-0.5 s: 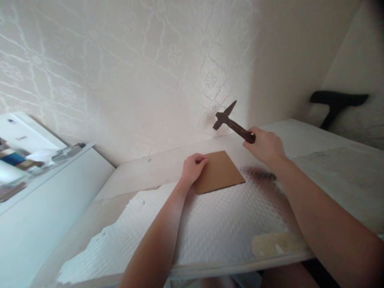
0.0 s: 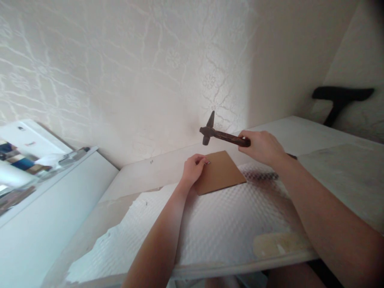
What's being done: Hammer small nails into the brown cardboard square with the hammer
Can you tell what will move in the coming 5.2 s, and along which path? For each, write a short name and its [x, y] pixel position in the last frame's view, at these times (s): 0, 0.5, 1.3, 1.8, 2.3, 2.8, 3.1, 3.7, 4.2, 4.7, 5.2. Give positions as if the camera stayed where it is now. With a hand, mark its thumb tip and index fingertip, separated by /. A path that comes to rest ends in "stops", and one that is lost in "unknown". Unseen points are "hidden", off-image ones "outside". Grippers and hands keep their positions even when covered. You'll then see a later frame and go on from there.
hammer with dark wooden handle: [250, 143] [250, 144] [250, 146] [250, 146] [249, 149] stops
right hand: [241, 146]/[238, 142] [243, 145]/[240, 144] [242, 148]/[239, 147] [243, 149]/[239, 148] [241, 152]/[238, 153] stops

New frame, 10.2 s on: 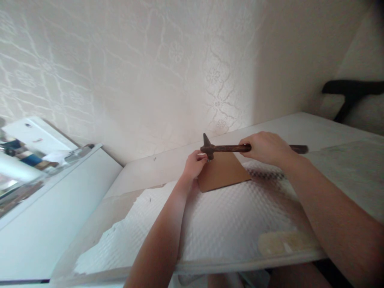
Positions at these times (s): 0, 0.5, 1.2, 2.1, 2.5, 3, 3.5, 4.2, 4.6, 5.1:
hammer with dark wooden handle: [254, 148] [253, 146] [250, 148] [249, 147] [251, 148] [253, 146] [253, 147] [252, 147] [254, 146] [262, 150]
left hand: [207, 160]/[207, 155] [208, 159]/[207, 154] [206, 160]/[208, 155] [203, 161]/[207, 156] [205, 160]/[208, 156] [208, 159]/[207, 155] [208, 159]/[207, 156] [207, 159]/[208, 156] [201, 156]/[202, 151] [191, 156]/[194, 152]
right hand: [243, 149]/[242, 152] [243, 148]/[241, 150] [241, 150]/[240, 152] [239, 149]/[239, 151] [241, 149]/[241, 152] [242, 149]/[241, 151] [243, 149]/[242, 151] [242, 150]/[241, 152] [243, 149]/[242, 146] [252, 151]/[253, 147]

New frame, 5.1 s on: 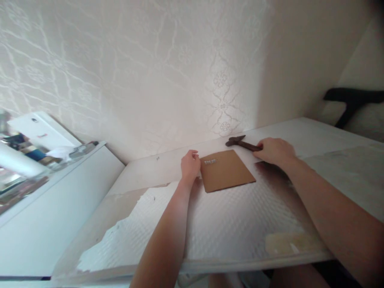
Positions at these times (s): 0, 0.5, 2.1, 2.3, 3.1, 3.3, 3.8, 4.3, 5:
small metal nail: [158, 158] [158, 158] [158, 158] [158, 158] [157, 159] [157, 159] [168, 149] hidden hidden
right hand: [256, 153]/[256, 150] [222, 164]/[221, 152] [218, 164]/[216, 156] stops

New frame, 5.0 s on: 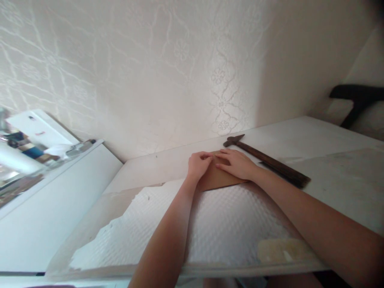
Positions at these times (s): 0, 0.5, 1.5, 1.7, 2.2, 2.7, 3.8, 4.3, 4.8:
hammer with dark wooden handle: [263, 158] [263, 158] [255, 144] stops
left hand: [210, 158]/[213, 156] [211, 159]/[213, 159] [205, 148]/[212, 157] [203, 147]/[210, 154] stops
right hand: [216, 165]/[213, 156] [229, 152]/[227, 146] [237, 144]/[230, 136] [236, 145]/[228, 139] stops

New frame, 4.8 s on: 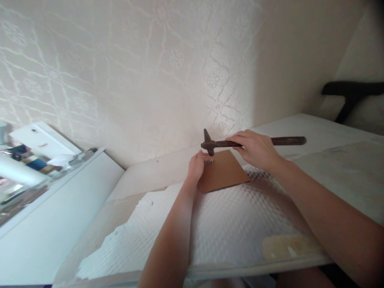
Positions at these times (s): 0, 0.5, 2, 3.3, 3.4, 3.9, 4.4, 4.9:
left hand: [201, 150]/[209, 155] [203, 153]/[210, 156] [204, 155]/[210, 156] [212, 163]/[210, 157] stops

